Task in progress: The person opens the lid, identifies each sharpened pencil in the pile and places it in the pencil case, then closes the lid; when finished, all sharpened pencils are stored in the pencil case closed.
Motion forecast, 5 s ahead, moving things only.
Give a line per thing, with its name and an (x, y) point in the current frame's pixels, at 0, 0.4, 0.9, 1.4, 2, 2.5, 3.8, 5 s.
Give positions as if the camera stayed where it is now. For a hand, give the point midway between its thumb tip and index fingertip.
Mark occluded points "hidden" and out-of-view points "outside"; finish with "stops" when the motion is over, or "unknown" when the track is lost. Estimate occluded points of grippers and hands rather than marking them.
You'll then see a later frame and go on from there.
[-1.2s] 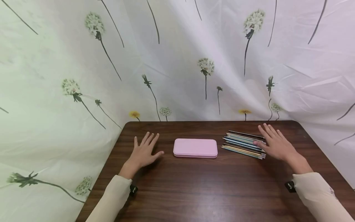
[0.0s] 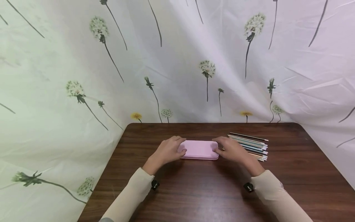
pink pencil case: (198, 150) (197, 150) (196, 150) (196, 149) (197, 149) (197, 149) (197, 148) (196, 142)
left hand: (179, 145) (181, 147) (182, 148) (185, 148) (186, 148) (186, 149) (186, 149) (172, 147)
right hand: (206, 145) (196, 147) (194, 148) (193, 149) (193, 151) (194, 152) (194, 149) (206, 124)

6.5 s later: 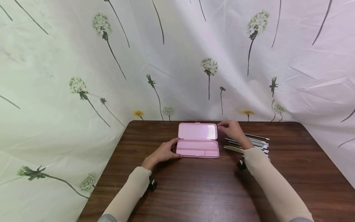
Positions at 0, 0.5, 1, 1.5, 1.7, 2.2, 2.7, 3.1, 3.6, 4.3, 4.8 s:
teal pencil: hidden hidden hidden (244, 154) (244, 154) (244, 153) (245, 154) (245, 154) (242, 151) (226, 139) (211, 136)
right hand: (211, 127) (221, 128) (234, 134) (246, 147) (248, 150) (249, 156) (248, 158) (248, 158) (248, 153) (231, 141) (216, 137)

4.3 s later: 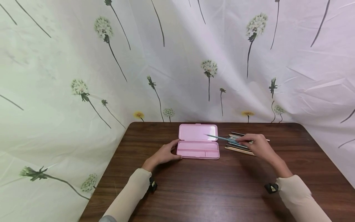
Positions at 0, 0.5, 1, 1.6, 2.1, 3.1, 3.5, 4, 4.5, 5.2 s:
teal pencil: (226, 139) (211, 137) (202, 141) (199, 145) (198, 148) stops
right hand: (231, 142) (216, 138) (206, 140) (202, 145) (202, 149) (214, 138) (229, 137) (244, 143) (251, 151) (252, 155)

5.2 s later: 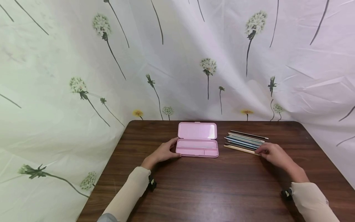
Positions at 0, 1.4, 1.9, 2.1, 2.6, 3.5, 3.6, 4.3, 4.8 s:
yellow pencil: (245, 150) (247, 150) (246, 146) (243, 144) (229, 136) (205, 135) (203, 136) (197, 145) (197, 146)
right hand: (251, 153) (253, 153) (250, 148) (247, 146) (233, 138) (209, 136) (207, 137) (199, 143) (198, 146)

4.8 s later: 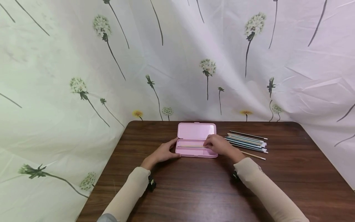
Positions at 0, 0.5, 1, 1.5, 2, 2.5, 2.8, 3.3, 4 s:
right hand: (198, 146) (198, 147) (208, 135) (229, 131) (243, 136) (250, 144) (251, 147) (250, 149) (248, 150)

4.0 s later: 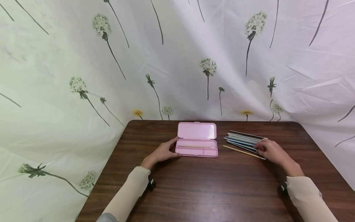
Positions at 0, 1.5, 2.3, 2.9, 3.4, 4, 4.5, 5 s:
blue-gray pencil: (245, 146) (223, 130) (204, 133) (199, 141) (197, 144) stops
right hand: (248, 149) (227, 131) (206, 133) (200, 140) (199, 143) (200, 144) (202, 140) (222, 130)

